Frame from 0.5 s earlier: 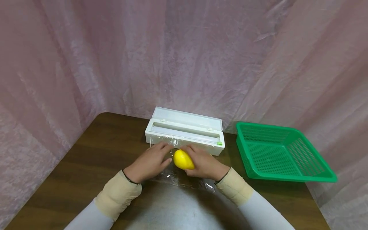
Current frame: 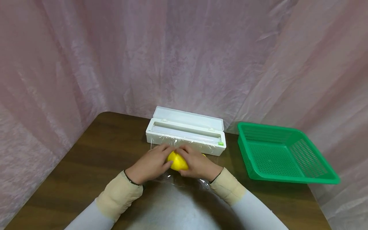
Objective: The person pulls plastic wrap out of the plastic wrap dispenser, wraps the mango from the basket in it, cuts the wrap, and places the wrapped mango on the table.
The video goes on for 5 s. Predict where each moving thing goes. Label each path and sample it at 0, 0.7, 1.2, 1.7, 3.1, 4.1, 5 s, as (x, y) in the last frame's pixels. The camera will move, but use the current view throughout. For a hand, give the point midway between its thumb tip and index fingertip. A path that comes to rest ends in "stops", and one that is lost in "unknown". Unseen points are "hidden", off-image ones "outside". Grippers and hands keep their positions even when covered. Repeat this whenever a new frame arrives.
left hand: (173, 155) (175, 157) (175, 160) (174, 159) (148, 176) (149, 172) (151, 166)
right hand: (175, 160) (174, 161) (176, 160) (192, 159) (207, 185) (208, 181) (210, 175)

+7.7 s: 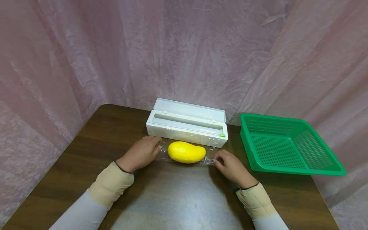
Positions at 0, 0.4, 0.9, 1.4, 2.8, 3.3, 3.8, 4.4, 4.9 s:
clear plastic wrap sheet: (186, 151) (186, 152) (186, 151) (187, 151) (186, 149) (187, 148) (187, 147) (186, 144) (186, 143)
left hand: (161, 145) (177, 154) (181, 154) (181, 152) (182, 151) (181, 148) (180, 143) (180, 140) (181, 139)
right hand: (213, 161) (212, 161) (213, 161) (213, 160) (194, 153) (194, 151) (194, 149) (197, 146) (198, 142)

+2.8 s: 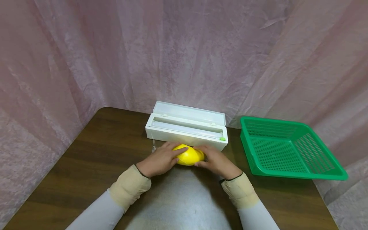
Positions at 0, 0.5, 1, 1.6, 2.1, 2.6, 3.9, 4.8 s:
yellow mango: (187, 155) (187, 154) (188, 153) (187, 151) (188, 149) (188, 147) (187, 145) (184, 145)
clear plastic wrap sheet: (186, 153) (186, 151) (186, 150) (185, 148) (186, 146) (186, 145) (186, 143) (183, 143)
left hand: (181, 154) (180, 151) (180, 147) (180, 144) (180, 142) (181, 140) (178, 136) (178, 136)
right hand: (193, 156) (194, 155) (194, 152) (196, 149) (198, 146) (199, 143) (202, 142) (186, 148)

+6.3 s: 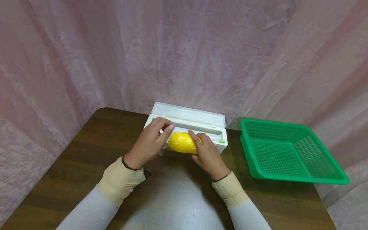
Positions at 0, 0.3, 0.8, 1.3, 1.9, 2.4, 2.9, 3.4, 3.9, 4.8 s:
yellow mango: (185, 142) (185, 141) (186, 141) (185, 141) (184, 141) (185, 143) (185, 141) (186, 141) (186, 140) (185, 135)
clear plastic wrap sheet: (182, 141) (180, 141) (182, 141) (180, 140) (181, 140) (185, 141) (185, 140) (186, 139) (186, 138) (185, 134)
left hand: (175, 130) (193, 163) (166, 137) (152, 129) (158, 123) (183, 141) (180, 140) (177, 138) (178, 137) (177, 134)

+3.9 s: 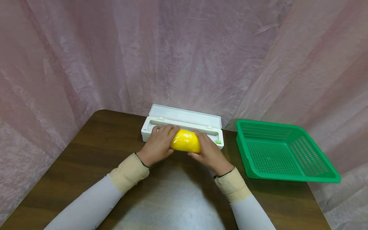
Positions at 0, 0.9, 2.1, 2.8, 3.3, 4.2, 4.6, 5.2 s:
yellow mango: (183, 141) (182, 136) (182, 138) (183, 137) (183, 135) (184, 128) (185, 124) (185, 120)
clear plastic wrap sheet: (183, 139) (182, 135) (182, 138) (183, 137) (183, 135) (184, 129) (185, 127) (185, 126)
left hand: (175, 138) (175, 135) (171, 136) (171, 136) (170, 133) (171, 125) (171, 122) (172, 119)
right hand: (189, 142) (185, 138) (190, 139) (191, 139) (192, 136) (194, 128) (194, 125) (195, 122)

